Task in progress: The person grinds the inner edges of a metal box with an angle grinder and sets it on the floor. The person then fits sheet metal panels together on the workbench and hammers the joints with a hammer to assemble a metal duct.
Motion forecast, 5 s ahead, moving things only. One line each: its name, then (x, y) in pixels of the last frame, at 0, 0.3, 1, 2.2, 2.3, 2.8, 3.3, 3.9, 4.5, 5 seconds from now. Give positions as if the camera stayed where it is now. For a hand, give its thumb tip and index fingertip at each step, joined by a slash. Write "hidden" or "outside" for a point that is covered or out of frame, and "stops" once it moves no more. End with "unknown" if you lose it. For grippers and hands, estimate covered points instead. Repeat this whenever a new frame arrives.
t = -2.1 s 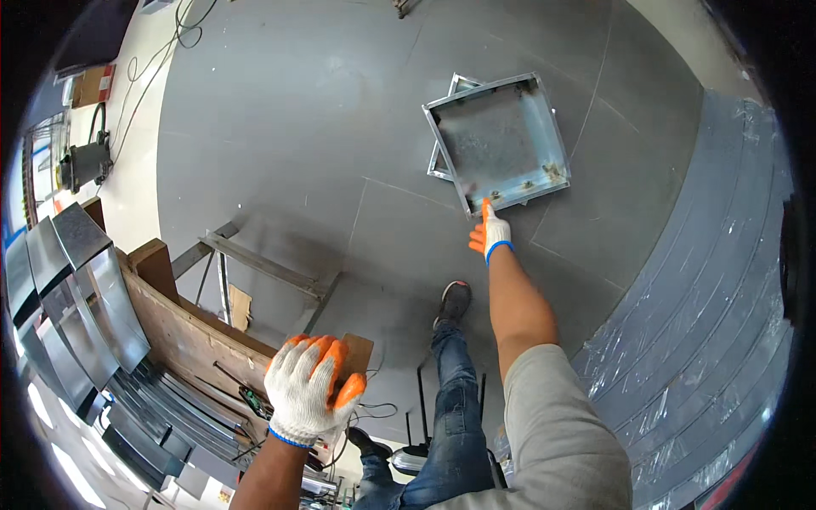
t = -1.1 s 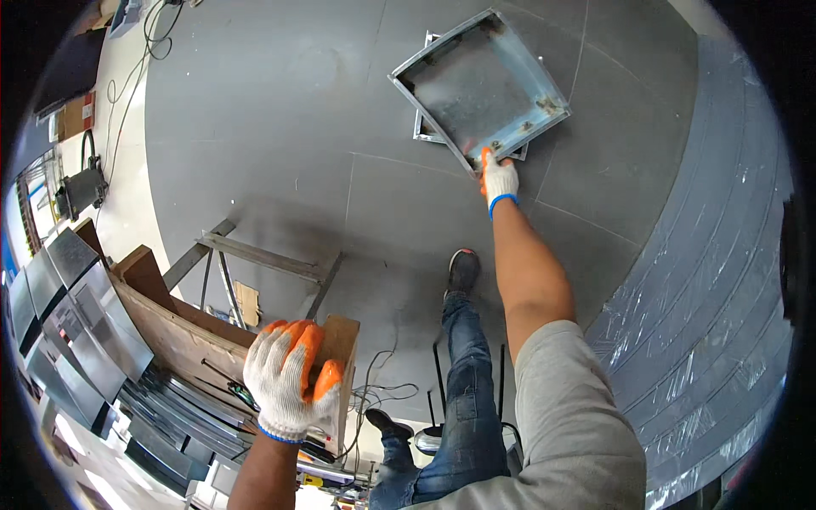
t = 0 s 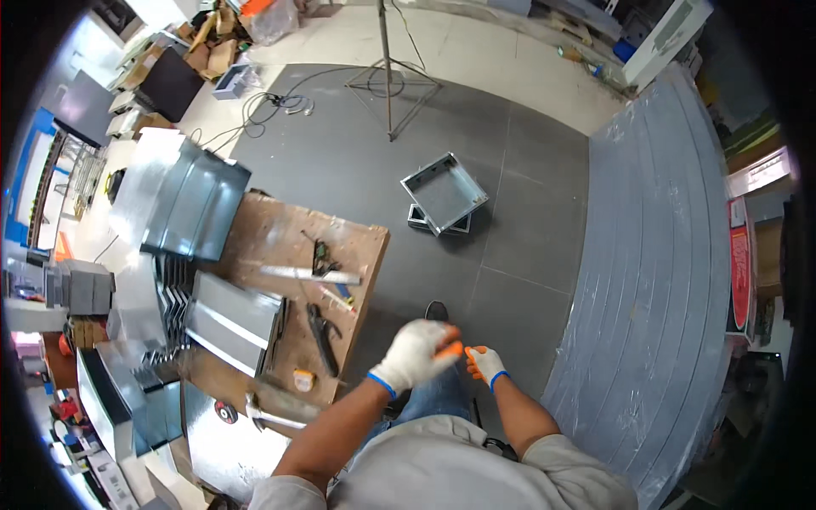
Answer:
large U-shaped sheet metal panel: (153, 189) (153, 189) (153, 189) (147, 185) (159, 173) (167, 168) (175, 177) outside (292, 500) (279, 483)
left hand: (454, 353)/(453, 334) (370, 454)/(370, 438) (330, 487)/(330, 477) outside outside outside outside outside/(288, 500) outside (301, 502)/(301, 500)
right hand: (469, 351)/(467, 355) (441, 388)/(445, 389) (414, 416)/(422, 416) (168, 191)/(168, 201) (169, 179)/(170, 189) (168, 183)/(169, 186) (224, 202)/(218, 195) outside (329, 500)/(320, 500) (331, 500)/(319, 492)

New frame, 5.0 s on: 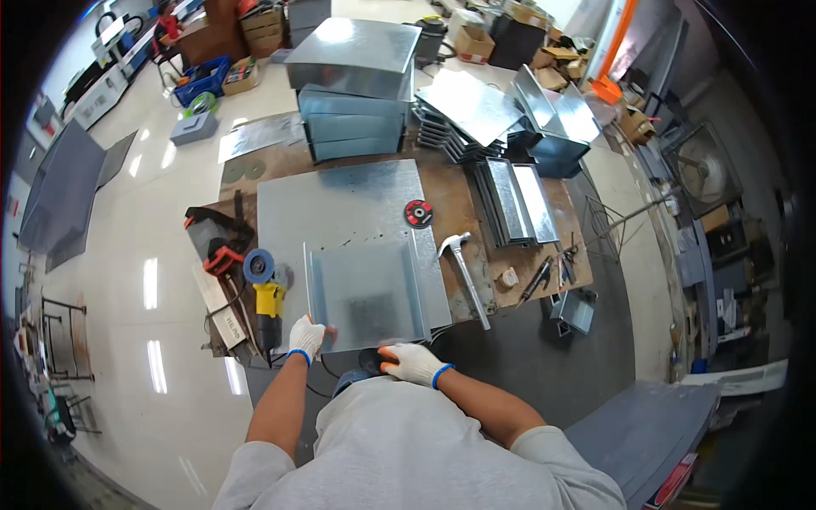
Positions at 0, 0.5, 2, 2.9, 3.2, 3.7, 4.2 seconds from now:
black chair: (326, 437) (326, 437) (408, 435) hidden hidden hidden (403, 410)
left hand: (320, 328)/(316, 327) (325, 323)/(323, 321) (324, 452)/(322, 465) (337, 410)/(336, 420) (339, 401)/(339, 410) (334, 397)/(333, 406) (328, 371)/(319, 367)
right hand: (391, 360)/(388, 344) (456, 373)/(457, 372) (453, 403)/(460, 405) (426, 359)/(421, 354) (374, 338)/(374, 333) (462, 362)/(467, 367) (465, 367)/(466, 370)

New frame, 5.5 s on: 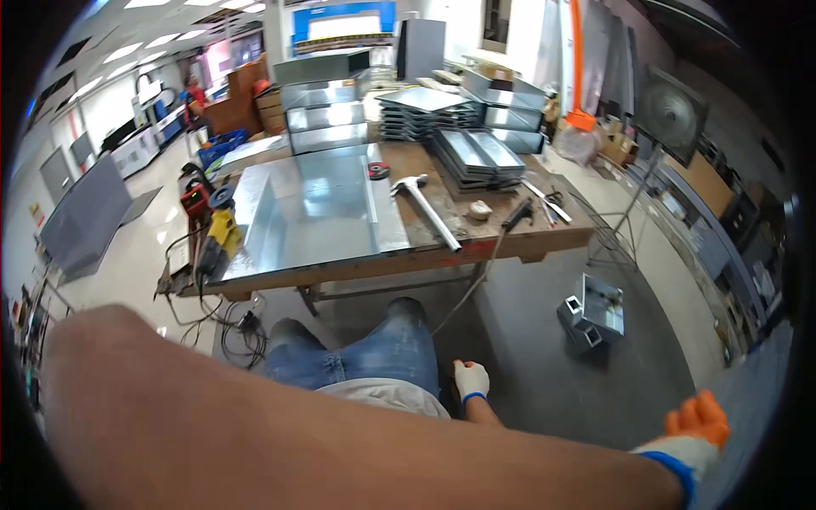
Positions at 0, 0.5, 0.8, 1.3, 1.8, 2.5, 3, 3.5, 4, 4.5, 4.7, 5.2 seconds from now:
narrow sheet metal end panel: (464, 149) (464, 149) (464, 149) (464, 149) (464, 149) (464, 149) (459, 148) (463, 152) (464, 148) (472, 146) (478, 105) (406, 165)
black chair: (446, 395) (454, 414) (446, 415) (448, 415) (443, 411) (357, 404) stops
left hand: (538, 382)/(533, 355) (346, 322)/(352, 306) (249, 382)/(250, 389) (244, 366)/(250, 368) (221, 332)/(226, 329) (335, 266)/(327, 244) (353, 277)/(337, 248) (358, 281)/(339, 254) unknown
right hand: (459, 363)/(463, 370) (453, 365)/(458, 373) (451, 362)/(454, 374) (453, 382)/(455, 393) (451, 391)/(458, 402) (488, 324)/(493, 320) (463, 162)/(476, 159) (456, 165)/(469, 168) (465, 154)/(476, 157) (477, 154)/(485, 155) (482, 140)/(490, 140) (430, 222)/(412, 185)

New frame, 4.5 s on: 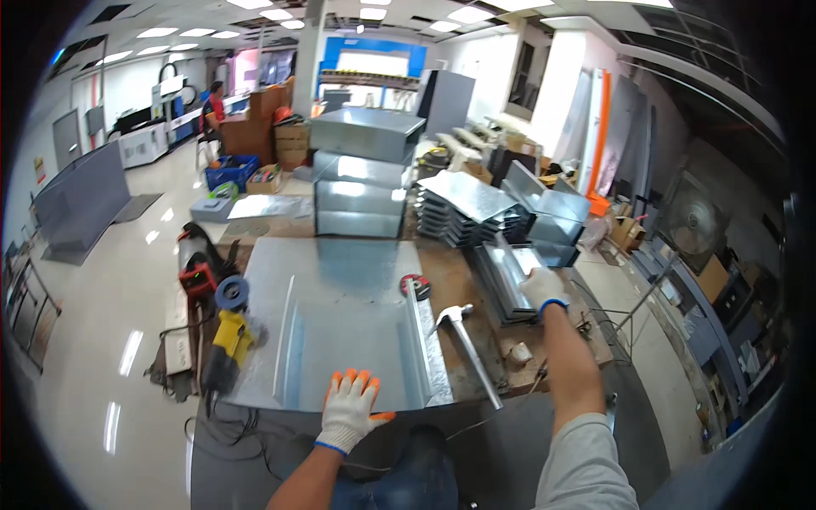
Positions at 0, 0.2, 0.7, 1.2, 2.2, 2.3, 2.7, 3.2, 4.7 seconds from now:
narrow sheet metal end panel: (516, 265) (541, 234) (474, 330) (345, 437) (345, 420) (342, 416) (352, 407) (359, 400) (360, 393)
left hand: (390, 414)/(373, 384) (390, 409)/(374, 379) (248, 380)/(230, 352) (285, 367)/(281, 334) (288, 374)/(287, 343) (288, 373)/(281, 343) (344, 416)/(334, 396) (351, 411)/(334, 406) (344, 395)/(342, 394)
right hand: (526, 285)/(532, 284) (545, 286)/(552, 287) (501, 415)/(494, 381) (376, 448)/(363, 437) (380, 428)/(366, 415) (382, 423)/(366, 411) (385, 409)/(375, 405) (383, 410)/(378, 404) (477, 384)/(480, 367)

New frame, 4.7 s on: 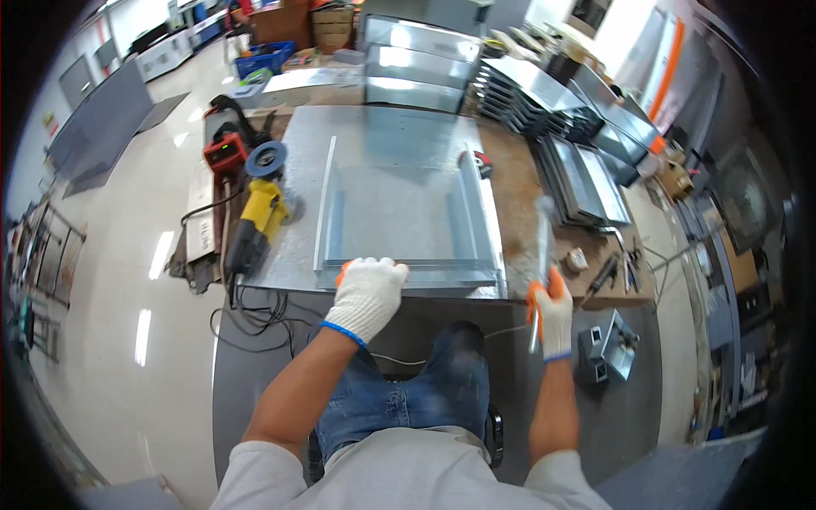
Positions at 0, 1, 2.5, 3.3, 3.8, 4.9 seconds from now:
large U-shaped sheet metal panel: (402, 219) (407, 217) (401, 193) (408, 208) stops
narrow sheet metal end panel: (411, 277) (411, 272) (387, 261) (418, 270) stops
silver claw hammer: (542, 265) (481, 341) (392, 301) (494, 332) (492, 327) (503, 341)
left hand: (393, 277)/(390, 276) (396, 278)/(392, 275) (434, 276)/(424, 273) (409, 283)/(410, 271) (407, 281)/(411, 268) (413, 273)/(407, 263)
right hand: (536, 287)/(541, 269) (452, 365)/(452, 365) (416, 295)/(411, 276) (486, 365)/(492, 349) (476, 357)/(486, 344) (490, 370)/(494, 355)

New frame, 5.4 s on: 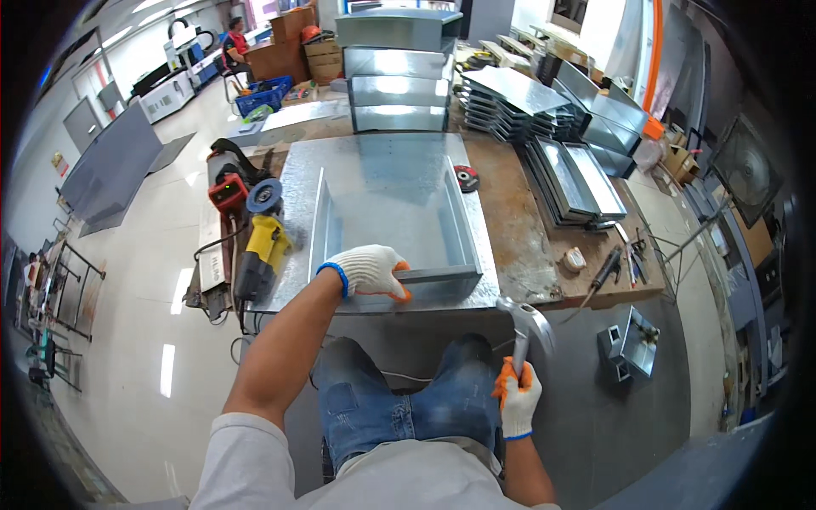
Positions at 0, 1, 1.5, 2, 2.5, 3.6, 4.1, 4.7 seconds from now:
large U-shaped sheet metal panel: (391, 223) (395, 176) (416, 189) (424, 172) (421, 167) (419, 172) (414, 173) (409, 174)
narrow sheet metal end panel: (405, 282) (410, 254) (420, 257) (418, 253) (420, 251) (411, 254) (406, 260) (413, 252)
silver claw hammer: (522, 347) (485, 346) (401, 298) (368, 290) (369, 285) (483, 259) (432, 274) (367, 284)
left hand: (401, 298)/(394, 280) (332, 243)/(301, 203) (304, 232)/(248, 178) (356, 203)/(357, 190) (361, 196)/(359, 182) (354, 102)/(359, 86) (351, 162)/(350, 155) (348, 157)/(342, 154)
right hand: (503, 374)/(507, 361) (480, 388)/(485, 356) (407, 338)/(410, 303) (377, 334)/(378, 306) (384, 331)/(384, 309) (467, 286)/(484, 253) (439, 305)/(446, 270) (380, 324)/(381, 308)

